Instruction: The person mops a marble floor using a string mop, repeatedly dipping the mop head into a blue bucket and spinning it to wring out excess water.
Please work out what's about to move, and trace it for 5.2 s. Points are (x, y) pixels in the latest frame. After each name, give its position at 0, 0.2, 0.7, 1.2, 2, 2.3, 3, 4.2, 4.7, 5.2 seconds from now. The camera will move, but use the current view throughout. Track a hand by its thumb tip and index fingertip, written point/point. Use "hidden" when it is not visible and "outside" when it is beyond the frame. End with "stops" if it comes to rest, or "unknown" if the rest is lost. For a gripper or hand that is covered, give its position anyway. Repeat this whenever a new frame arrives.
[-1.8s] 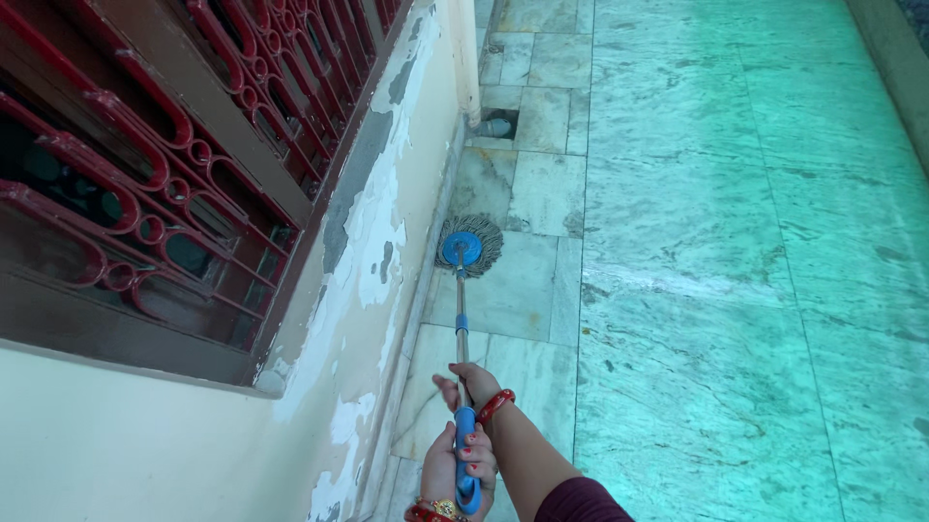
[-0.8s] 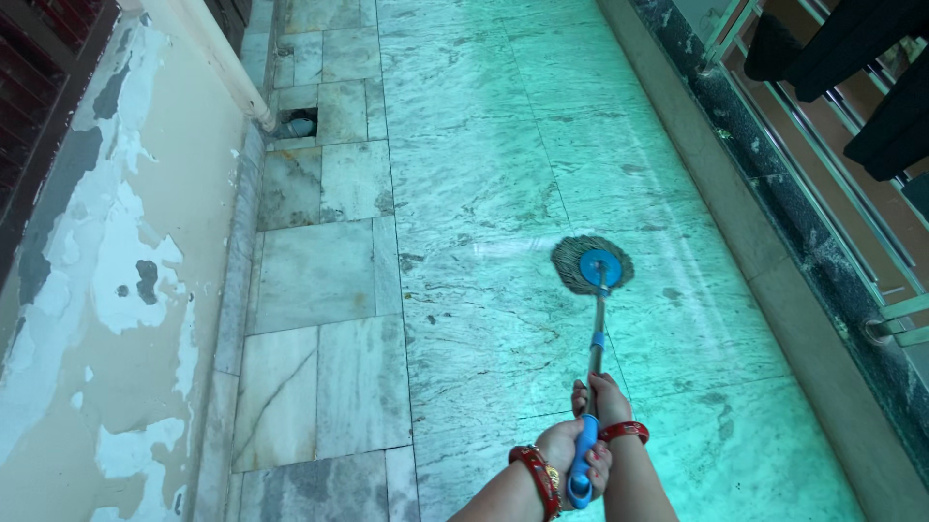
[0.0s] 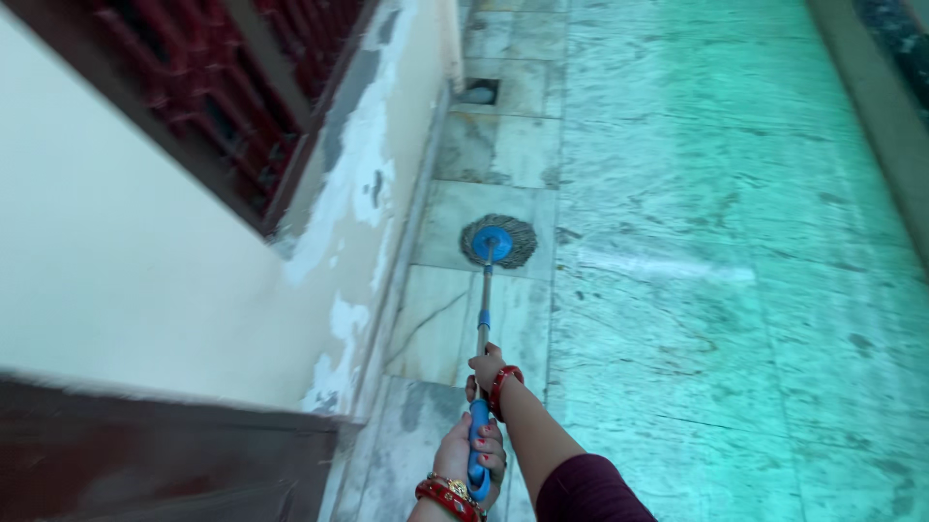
string mop with blue head and steel handle: (485, 319) (440, 319) (442, 292) (468, 317) (532, 293) (555, 325) (444, 361) (735, 423) (514, 356) (429, 412)
left hand: (471, 409)/(488, 423) (438, 403)/(455, 412) (447, 354)/(460, 364) (472, 395)/(489, 406) (523, 379)/(536, 394) (534, 408)/(545, 426) (420, 467)/(442, 476) (678, 475)/(688, 509) (492, 448)/(508, 468) outside
right hand: (472, 360)/(487, 344) (438, 358)/(450, 345) (442, 325)/(446, 328) (466, 349)/(470, 351) (529, 337)/(542, 331) (548, 359)/(552, 364) (432, 411)/(448, 390) (692, 447)/(696, 450) (490, 403)/(502, 391) (417, 454)/(420, 455)

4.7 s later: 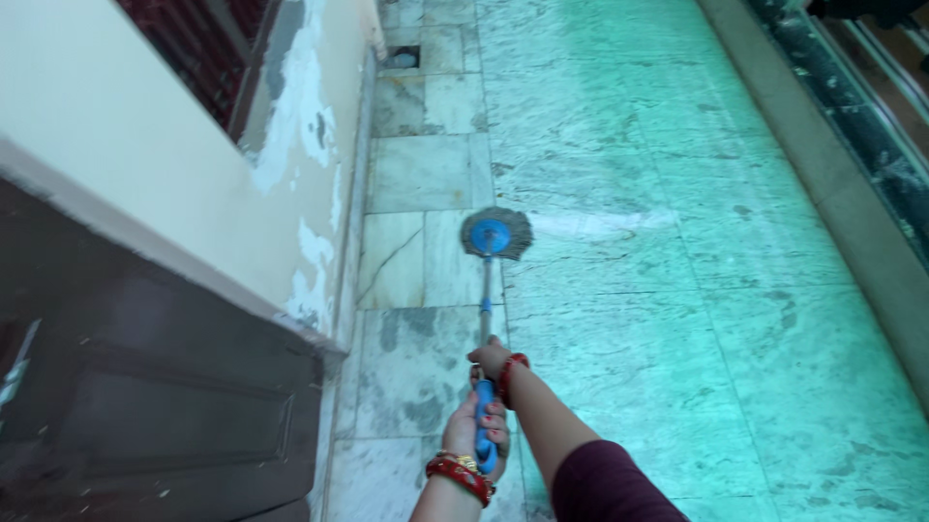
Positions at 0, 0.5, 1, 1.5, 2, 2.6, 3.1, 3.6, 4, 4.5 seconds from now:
string mop with blue head and steel handle: (486, 307) (412, 365) (533, 329) (714, 310) (555, 289) (417, 364) (544, 353) (714, 385) (637, 357) (468, 393)
left hand: (475, 387)/(491, 401) (421, 461)/(442, 471) (544, 380)/(561, 401) (704, 368)/(729, 398) (539, 355)/(555, 371) (426, 447)/(452, 453) (557, 435)/(583, 456) (693, 468)/(711, 507) (612, 431)/(636, 457) (488, 474)/(509, 486)
right hand: (469, 356)/(479, 345) (405, 410)/(409, 411) (516, 351)/(522, 358) (704, 350)/(694, 360) (533, 335)/(544, 327) (411, 395)/(412, 393) (537, 387)/(543, 386) (685, 422)/(686, 423) (610, 389)/(616, 386) (457, 430)/(456, 434)

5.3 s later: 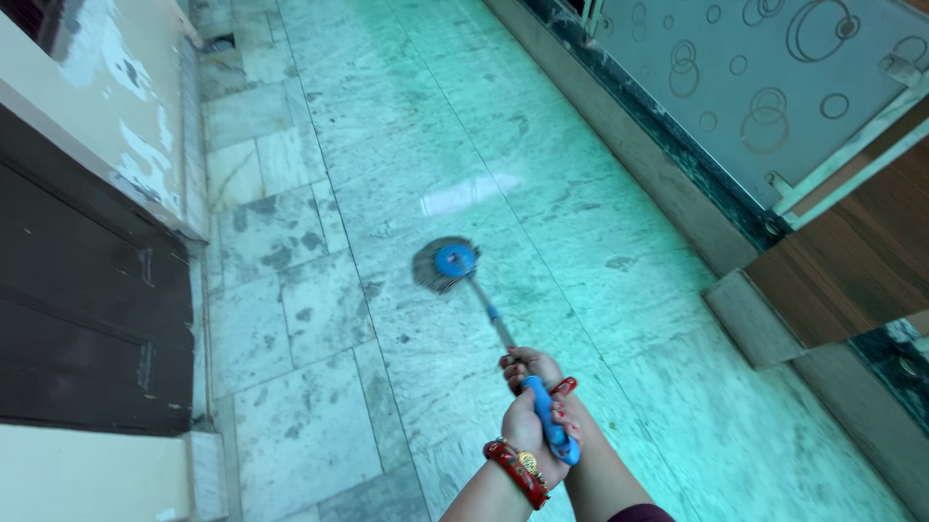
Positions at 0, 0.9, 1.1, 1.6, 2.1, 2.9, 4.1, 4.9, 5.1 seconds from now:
string mop with blue head and steel handle: (492, 315) (426, 295) (348, 317) (355, 335) (534, 353) (428, 377) (574, 459) outside outside
left hand: (521, 387)/(551, 400) (423, 369)/(442, 372) (364, 386)/(380, 386) (384, 393)/(404, 399) (532, 448)/(553, 462) (431, 442)/(453, 458) outside outside outside
right hand: (509, 347)/(512, 359) (424, 334)/(442, 316) (355, 358)/(367, 345) (376, 363)/(378, 367) (528, 393)/(530, 404) (429, 411)/(443, 393) (552, 492)/(553, 503) outside outside

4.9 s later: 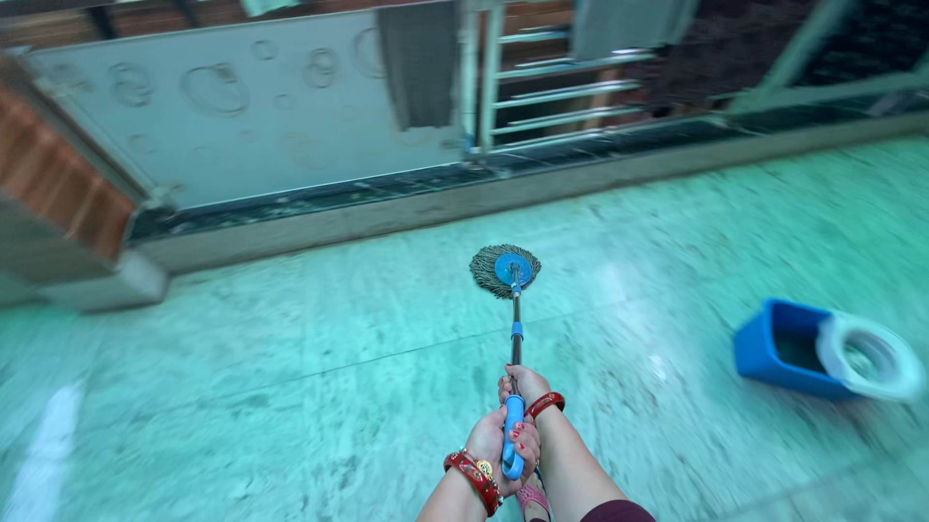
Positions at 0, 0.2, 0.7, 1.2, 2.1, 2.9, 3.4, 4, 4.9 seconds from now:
string mop with blue head and steel handle: (517, 331) (562, 344) (639, 295) (682, 255) (813, 209) (917, 229) outside outside outside
left hand: (507, 403)/(524, 420) (553, 398)/(566, 416) (622, 314)/(639, 273) (671, 272)/(663, 269) (894, 116)/(880, 114) (871, 275)/(862, 250) (803, 361)/(778, 280) outside (837, 284)/(828, 271)
right hand: (507, 365)/(509, 376) (548, 370)/(550, 377) (656, 288)/(643, 290) (710, 237)/(681, 251) (759, 238)/(769, 252) outside outside outside outside

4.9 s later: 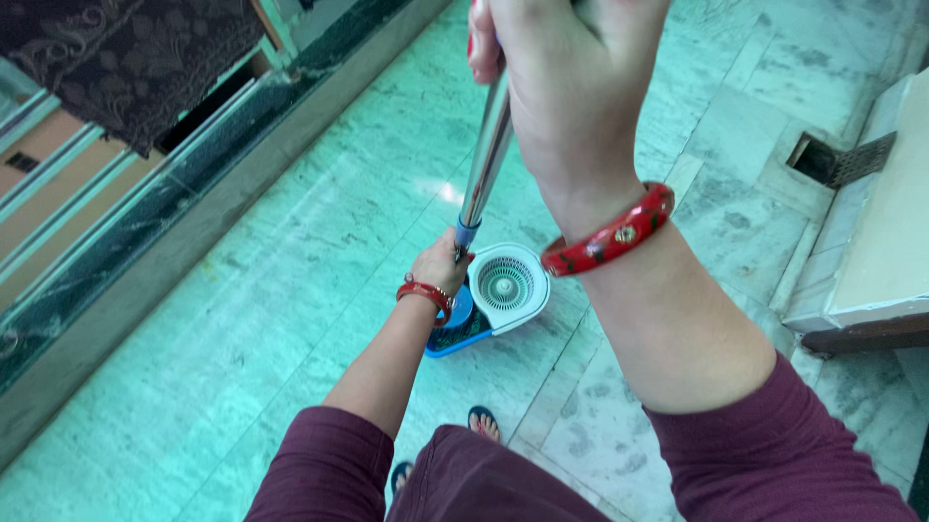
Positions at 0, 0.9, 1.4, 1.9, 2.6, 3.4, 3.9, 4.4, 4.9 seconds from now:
string mop with blue head and steel handle: (470, 220) (488, 242) (515, 249) (521, 266) (524, 276) (521, 255) (513, 293) (542, 269) (501, 263)
left hand: (471, 257)/(459, 245) (537, 132)/(543, 67) (622, 142)/(593, 114) (597, 178)/(576, 178) (594, 234)/(575, 217) (584, 178)/(565, 180) (560, 252)/(541, 250) (653, 176)/(638, 153) (508, 211)/(494, 161)
right hand: outside/(480, 24) (480, 124)/(494, 110) (545, 139)/(539, 112) (606, 171)/(550, 153) (585, 203)/(546, 194) (603, 169)/(551, 148) (567, 234)/(529, 211) (645, 146)/(584, 128) (536, 152)/(522, 143)

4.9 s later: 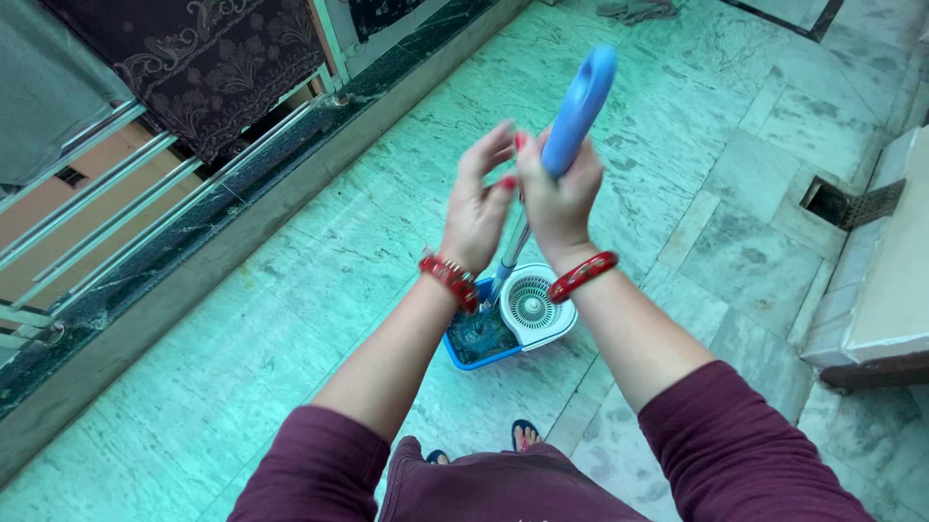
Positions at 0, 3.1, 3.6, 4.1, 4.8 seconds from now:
string mop with blue head and steel handle: (518, 239) (567, 212) (577, 268) (586, 228) (582, 230)
left hand: (528, 190)/(516, 146) (633, 64)/(613, 33) (636, 201)/(616, 187) (717, 66)/(687, 52) (701, 58)/(668, 50)

